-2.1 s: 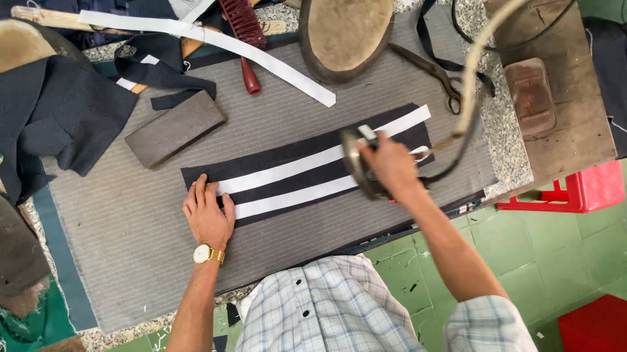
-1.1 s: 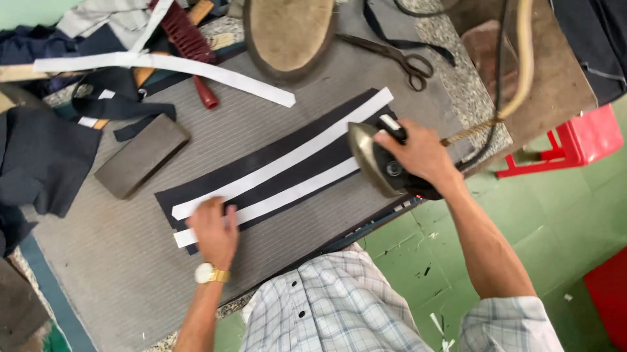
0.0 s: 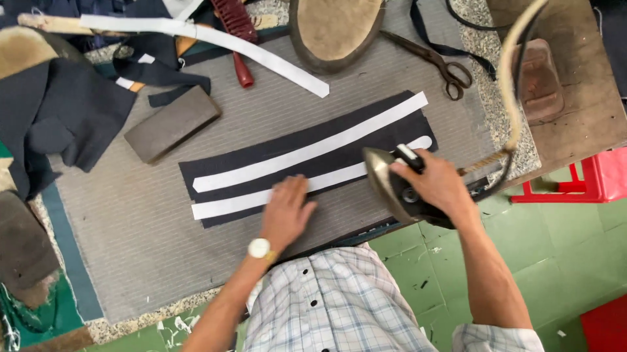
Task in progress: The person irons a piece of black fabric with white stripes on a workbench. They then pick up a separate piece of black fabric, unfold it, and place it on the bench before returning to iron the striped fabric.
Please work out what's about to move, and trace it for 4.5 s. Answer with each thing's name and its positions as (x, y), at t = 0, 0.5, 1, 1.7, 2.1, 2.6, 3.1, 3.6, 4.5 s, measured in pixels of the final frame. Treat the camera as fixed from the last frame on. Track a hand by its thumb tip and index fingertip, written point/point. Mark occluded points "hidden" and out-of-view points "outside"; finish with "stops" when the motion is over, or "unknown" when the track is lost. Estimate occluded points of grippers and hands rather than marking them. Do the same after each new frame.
steam iron: (408, 190) (489, 198) (400, 182) (444, 168) (459, 170) (475, 185) (473, 181) (480, 179) (357, 192)
dark rectangular pressing block: (172, 123) (172, 123) (172, 123) (172, 123) (172, 123) (213, 132) (406, 157) (400, 159) (170, 217)
black fabric with white stripe: (313, 182) (303, 194) (308, 192) (303, 195) stops
left hand: (317, 205)/(310, 184) (268, 238)/(260, 209) (294, 222)/(285, 197) (291, 219)/(284, 197) (214, 149)/(183, 118) (222, 163)/(212, 132) (395, 177)/(408, 153) (392, 176)/(405, 152) (180, 243)/(162, 218)
right hand: (388, 172)/(405, 165) (488, 170)/(501, 178) (369, 190)/(372, 173) (421, 158)/(438, 150) (445, 152)/(461, 152) (472, 157)/(483, 169) (464, 155)/(476, 164) (476, 153)/(483, 163) (321, 203)/(326, 186)

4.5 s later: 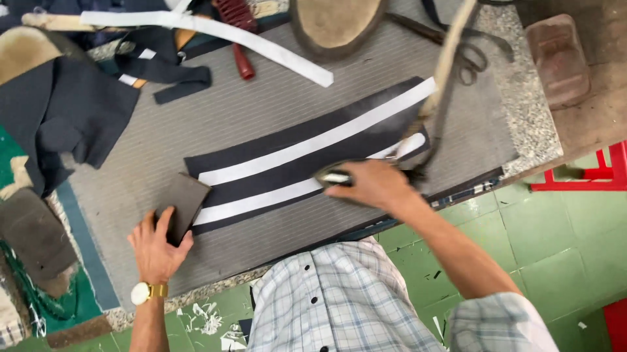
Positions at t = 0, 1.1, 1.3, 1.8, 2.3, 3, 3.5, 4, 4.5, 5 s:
steam iron: (362, 182) (394, 165) (411, 164) (353, 169) (231, 177) (275, 157) (345, 152) (304, 159) (214, 169) (215, 171)
dark rectangular pressing block: (179, 208) (181, 209) (181, 211) (182, 211) (133, 222) (127, 227) (128, 233) (128, 233) (128, 221) (130, 222)
left hand: (190, 234)/(171, 210) (189, 236)/(170, 210) (189, 236)/(170, 211) (194, 236)/(173, 209) (152, 240)/(123, 224) (162, 229)/(136, 213) (235, 203)/(218, 177) (234, 209)/(217, 182) (151, 231)/(113, 222) (159, 231)/(114, 223)
right hand: (325, 194)/(331, 176) (372, 163)/(386, 158) (390, 154)/(409, 148) (324, 172)/(346, 167) (190, 198)/(206, 178) (240, 175)/(261, 160) (319, 150)/(341, 150) (271, 172)/(293, 163) (174, 199)/(188, 180) (169, 201)/(191, 181)

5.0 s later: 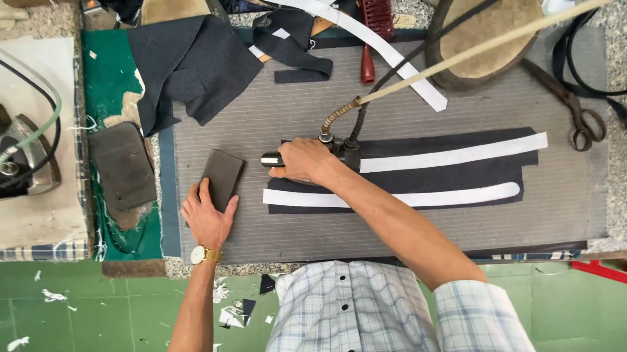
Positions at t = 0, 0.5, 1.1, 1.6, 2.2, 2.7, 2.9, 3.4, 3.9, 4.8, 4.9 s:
steam iron: (315, 160) (395, 172) (478, 193) (469, 195) (330, 200) (288, 193) (288, 192) (294, 195) (349, 205) (463, 203) (465, 206)
dark rectangular pressing block: (218, 182) (285, 172) (341, 163) (262, 122) (258, 124) (257, 126) (256, 126) (261, 122) (256, 125) (330, 195) (336, 198)
left hand: (239, 198)/(206, 179) (288, 191)/(291, 167) (338, 181)/(351, 160) (272, 143)/(264, 120) (255, 128)/(262, 120) (243, 120)/(259, 118) (244, 120)/(259, 117) (264, 132)/(259, 118) (272, 144)/(259, 121) (332, 211)/(337, 189) (334, 216)/(342, 196)
right hand: (270, 175)/(288, 162) (349, 174)/(364, 173) (443, 181)/(465, 192) (434, 192)/(459, 197) (292, 223)/(311, 213) (245, 213)/(263, 202) (246, 214)/(264, 203) (252, 213)/(270, 204) (308, 222)/(327, 218) (430, 213)/(444, 209) (431, 213)/(445, 210)

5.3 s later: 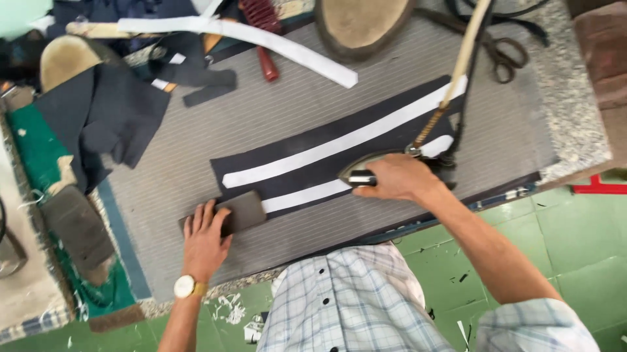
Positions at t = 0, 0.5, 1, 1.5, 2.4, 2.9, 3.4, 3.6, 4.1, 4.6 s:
steam iron: (394, 173) (399, 172) (415, 163) (482, 138) (518, 160) (345, 186) (319, 188) (335, 186) (340, 186) (345, 183)
left hand: (230, 237)/(228, 213) (225, 238)/(216, 219) (224, 238)/(215, 219) (224, 238)/(216, 221) stops
right hand: (354, 195)/(363, 183) (354, 194)/(368, 184) (377, 186)/(378, 175) (447, 149)/(448, 139) (482, 156)/(495, 155) (305, 217)/(320, 198) (279, 219)/(300, 209) (298, 214)/(313, 204) (304, 215)/(324, 193) (304, 219)/(315, 187)

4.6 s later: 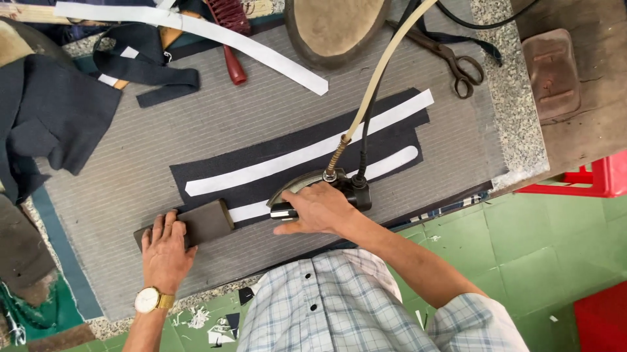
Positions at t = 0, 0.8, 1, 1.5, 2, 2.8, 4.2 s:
steam iron: (319, 196) (324, 198) (339, 188) (433, 173) (419, 178) (262, 226) (397, 176)
dark rectangular pressing block: (190, 226) (187, 227) (187, 224) (324, 196) (308, 203) (144, 223) (303, 197)
left hand: (193, 249)/(182, 235) (192, 251)/(179, 237) (195, 250)/(184, 234) (323, 215)/(324, 194) (304, 223)/(310, 201) (162, 241)/(138, 219) (303, 215)/(309, 193)
right hand: (277, 233)/(288, 198) (290, 232)/(295, 211) (307, 224)/(314, 206) (397, 186)/(411, 184) (390, 186)/(407, 176) (221, 271)/(240, 246) (373, 191)/(388, 185)

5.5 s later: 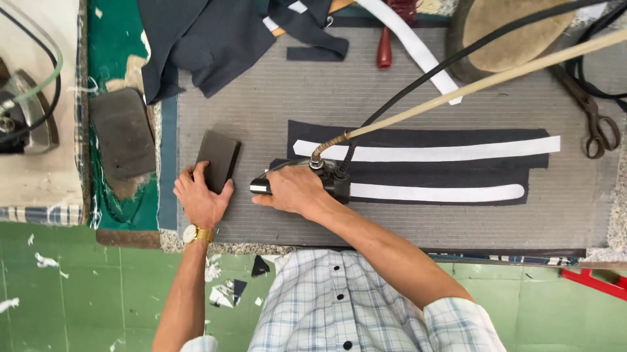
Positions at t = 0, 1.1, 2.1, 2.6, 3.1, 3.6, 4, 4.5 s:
steam iron: (302, 182) (524, 210) (372, 163) (318, 146) stops
dark rectangular pressing block: (215, 164) (402, 195) (237, 161) (221, 139) stops
left hand: (230, 183)/(206, 162) (395, 214)/(413, 191) (249, 182)/(236, 158) (230, 158)/(212, 136) (227, 152)/(211, 136) stops
right hand: (258, 199)/(276, 189) (495, 208)/(516, 217) (325, 168)/(338, 159) (269, 153)/(287, 136) stops

